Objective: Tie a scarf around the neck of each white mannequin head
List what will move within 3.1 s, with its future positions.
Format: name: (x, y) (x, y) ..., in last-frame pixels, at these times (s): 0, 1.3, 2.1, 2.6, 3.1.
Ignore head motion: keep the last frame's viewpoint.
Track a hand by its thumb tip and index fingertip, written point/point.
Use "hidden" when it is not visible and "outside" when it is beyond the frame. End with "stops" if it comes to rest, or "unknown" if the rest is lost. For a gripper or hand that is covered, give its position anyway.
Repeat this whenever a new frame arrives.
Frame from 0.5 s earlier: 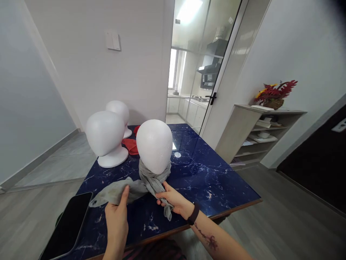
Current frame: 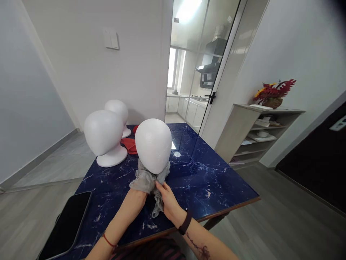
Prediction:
gray scarf: (150, 181) (153, 183) (151, 178) (156, 186) (153, 187)
left hand: (146, 188)/(153, 182) (144, 180)/(147, 180) (125, 179)/(123, 180) (166, 199)/(166, 198) (150, 188)/(149, 189)
right hand: (156, 182)/(154, 180) (155, 180)/(154, 180) (159, 181)/(167, 174) (158, 182)/(159, 180) (159, 194)/(159, 191)

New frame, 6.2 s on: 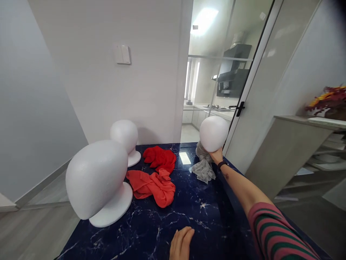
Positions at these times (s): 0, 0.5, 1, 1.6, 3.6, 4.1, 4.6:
gray scarf: hidden hidden (203, 160) (206, 158) (216, 172) stops
white mannequin head: (99, 181) (99, 181) (99, 181) (99, 181) (158, 207) (157, 212) (157, 215)
coral red scarf: (154, 185) (154, 185) (154, 185) (154, 185) (246, 236) (227, 226) hidden

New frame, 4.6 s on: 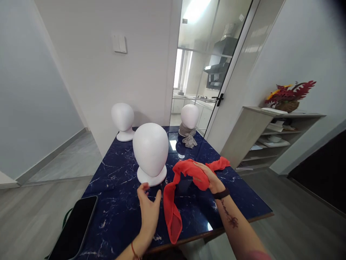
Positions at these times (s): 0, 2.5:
left hand: (160, 186)/(149, 178) (138, 175)/(142, 172)

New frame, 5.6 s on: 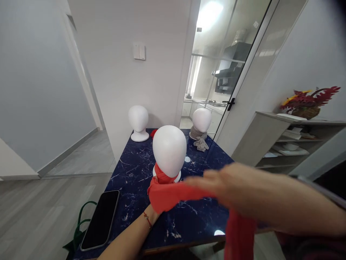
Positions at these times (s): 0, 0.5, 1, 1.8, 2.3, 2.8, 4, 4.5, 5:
coral red scarf: (170, 191) (151, 160) (163, 183) (168, 186) (166, 176) (166, 178) (169, 197) (170, 191) (170, 189)
right hand: (217, 190)/(194, 185) (156, 115)/(155, 115) (187, 140)/(188, 143) (175, 186)/(172, 184) (175, 182)/(175, 187) (174, 182)/(175, 189) (176, 193)/(175, 197) (175, 190)/(169, 189) (176, 197)/(172, 182)

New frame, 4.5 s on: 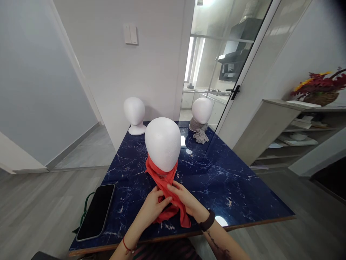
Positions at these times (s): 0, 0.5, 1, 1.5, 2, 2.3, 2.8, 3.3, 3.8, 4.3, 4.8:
coral red scarf: (164, 185) (164, 183) (167, 183) (165, 180) (164, 180) (164, 180) (164, 177) (162, 173) (167, 180) (168, 179) (169, 181)
left hand: (171, 197)/(173, 198) (154, 185)/(154, 181) (160, 187)/(169, 178) (163, 186)/(166, 181) (160, 185)/(149, 178) (160, 184)/(150, 179) (155, 183)/(149, 177) (145, 178)/(144, 180) (178, 192)/(180, 189) (165, 180)/(160, 180) (148, 160)/(145, 161)
right hand: (168, 184)/(164, 183) (170, 191)/(167, 176) (170, 190)/(167, 177) (168, 185)/(167, 176) (169, 180)/(166, 176) (168, 181)/(166, 174) (173, 169)/(173, 170) (178, 170)/(182, 173) (173, 185)/(175, 186) (171, 195)/(169, 195) (181, 156)/(179, 156)

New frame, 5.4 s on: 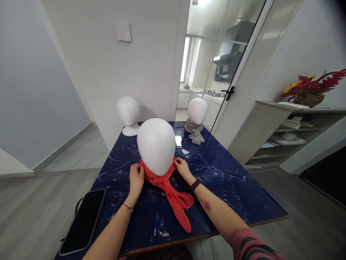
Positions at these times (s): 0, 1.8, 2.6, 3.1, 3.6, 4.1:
white mannequin head: (156, 147) (229, 130) (217, 126) (218, 128) stops
coral red scarf: (164, 185) (228, 158) (219, 151) (219, 152) stops
left hand: (143, 165)/(144, 169) (149, 169)/(150, 162) (149, 170)/(151, 164) (149, 170)/(150, 164) (149, 170)/(150, 164) (155, 178)/(158, 173)
right hand: (173, 160)/(173, 163) (232, 149)/(229, 152) (221, 146)/(219, 146) (224, 142)/(222, 144) (231, 146)/(229, 149) (189, 156)/(188, 152)

